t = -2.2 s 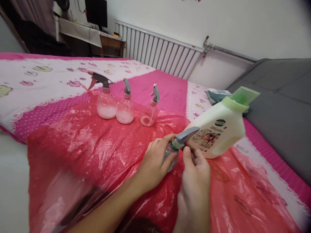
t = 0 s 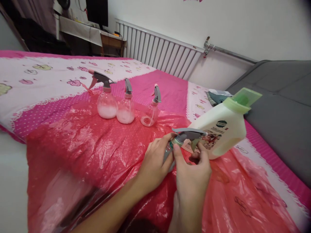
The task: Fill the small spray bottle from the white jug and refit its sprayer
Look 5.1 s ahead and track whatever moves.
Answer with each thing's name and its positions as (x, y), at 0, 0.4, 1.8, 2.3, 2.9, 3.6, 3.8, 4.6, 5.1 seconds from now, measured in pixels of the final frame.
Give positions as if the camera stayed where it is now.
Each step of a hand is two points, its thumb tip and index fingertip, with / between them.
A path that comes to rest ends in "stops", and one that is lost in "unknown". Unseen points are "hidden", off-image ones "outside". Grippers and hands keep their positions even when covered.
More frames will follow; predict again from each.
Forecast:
left hand: (175, 151)/(177, 137) (176, 151)/(178, 136) (177, 153)/(177, 138) (178, 154)/(179, 143) (177, 154)/(182, 139) (176, 154)/(182, 140) (175, 156)/(184, 141) (176, 152)/(182, 137) (175, 152)/(181, 140)
right hand: (175, 144)/(193, 142) (186, 142)/(195, 146) (182, 143)/(189, 140) (179, 143)/(185, 139) (180, 143)/(184, 140) (177, 143)/(184, 142) (176, 142)/(186, 143) (181, 145)/(185, 142) (179, 144)/(183, 142)

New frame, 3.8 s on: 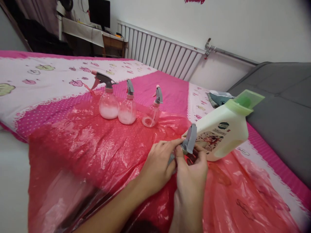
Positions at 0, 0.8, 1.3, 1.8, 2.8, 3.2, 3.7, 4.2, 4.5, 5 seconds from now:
left hand: (177, 157)/(186, 142) (178, 153)/(183, 138) (176, 153)/(182, 141) (177, 153)/(184, 141) (178, 154)/(181, 141) (178, 153)/(179, 140) (177, 154)/(179, 137) (178, 152)/(181, 140) stops
right hand: (178, 143)/(187, 144) (183, 146)/(186, 143) (181, 145)/(184, 143) (178, 142)/(185, 141) (189, 143)/(187, 144) (186, 144)/(189, 144) (189, 144)/(195, 141) (184, 144)/(186, 141) (183, 143)/(183, 141) (184, 142)/(181, 137)

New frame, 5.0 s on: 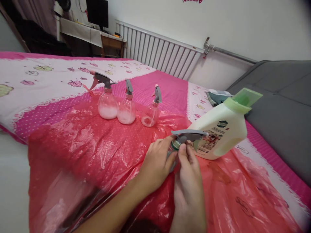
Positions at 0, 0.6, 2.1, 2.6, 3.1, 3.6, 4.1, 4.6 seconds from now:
grey sprayer head with green trigger: (188, 137) (189, 138) (190, 142) (186, 142) (183, 139) (190, 147) (189, 147) (184, 145)
left hand: (176, 151)/(178, 139) (176, 150)/(178, 138) (178, 148)/(179, 139) (174, 146)/(178, 138) (174, 144)/(176, 137) (178, 149)/(182, 139) (177, 148)/(178, 135) (175, 147)/(181, 141)
right hand: (183, 141)/(180, 137) (181, 140)/(180, 140) (189, 143)/(197, 150) (183, 143)/(190, 147) (196, 149)/(187, 145) (182, 153)/(185, 141) (178, 151)/(182, 134) (177, 148)/(180, 141)

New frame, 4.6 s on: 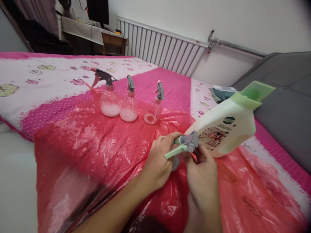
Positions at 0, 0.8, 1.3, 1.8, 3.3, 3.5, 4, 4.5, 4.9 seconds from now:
grey sprayer head with green trigger: (188, 142) (186, 139) (187, 137) (188, 135) (185, 132) (185, 131) (188, 134) stops
right hand: (181, 145)/(184, 138) (177, 142)/(185, 139) (177, 142)/(181, 140) (179, 141)/(183, 139) (182, 138)/(183, 134) (185, 138)/(183, 135) (179, 139)/(185, 141) stops

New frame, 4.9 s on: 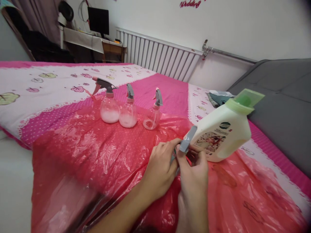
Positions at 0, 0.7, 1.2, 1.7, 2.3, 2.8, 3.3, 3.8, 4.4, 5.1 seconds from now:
grey sprayer head with green trigger: (188, 140) (189, 142) (191, 142) (194, 143) (193, 144) (194, 146) (193, 145) (192, 145) stops
left hand: (180, 153)/(185, 144) (179, 154)/(187, 145) (179, 158)/(184, 149) (183, 153)/(183, 144) (180, 152)/(182, 148) (178, 153)/(183, 146) (181, 152)/(182, 145) (181, 151)/(181, 142) (179, 149)/(180, 139) (178, 149)/(180, 139)
right hand: (178, 143)/(187, 145) (177, 146)/(194, 137) (177, 143)/(199, 145) (190, 142)/(198, 144) (180, 146)/(199, 140) (179, 144)/(194, 142) (184, 145)/(193, 144) (185, 145)/(192, 144) (185, 149)/(191, 141) (183, 151)/(188, 146)

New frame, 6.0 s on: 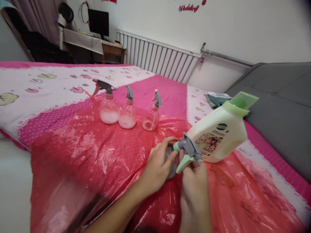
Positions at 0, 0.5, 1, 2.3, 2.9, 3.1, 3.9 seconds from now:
grey sprayer head with green trigger: (189, 148) (186, 148) (187, 148) (185, 146) (182, 148) (182, 145) (182, 143)
left hand: (177, 151)/(179, 141) (178, 152)/(183, 147) (180, 154)/(181, 145) (180, 154)/(180, 147) (177, 156)/(185, 147) (175, 155)/(184, 147) (177, 152)/(182, 148)
right hand: (177, 150)/(178, 144) (176, 149)/(180, 145) (177, 146)/(182, 145) (177, 148)/(181, 145) (175, 148)/(182, 148) (175, 148)/(184, 148) (177, 146)/(183, 144)

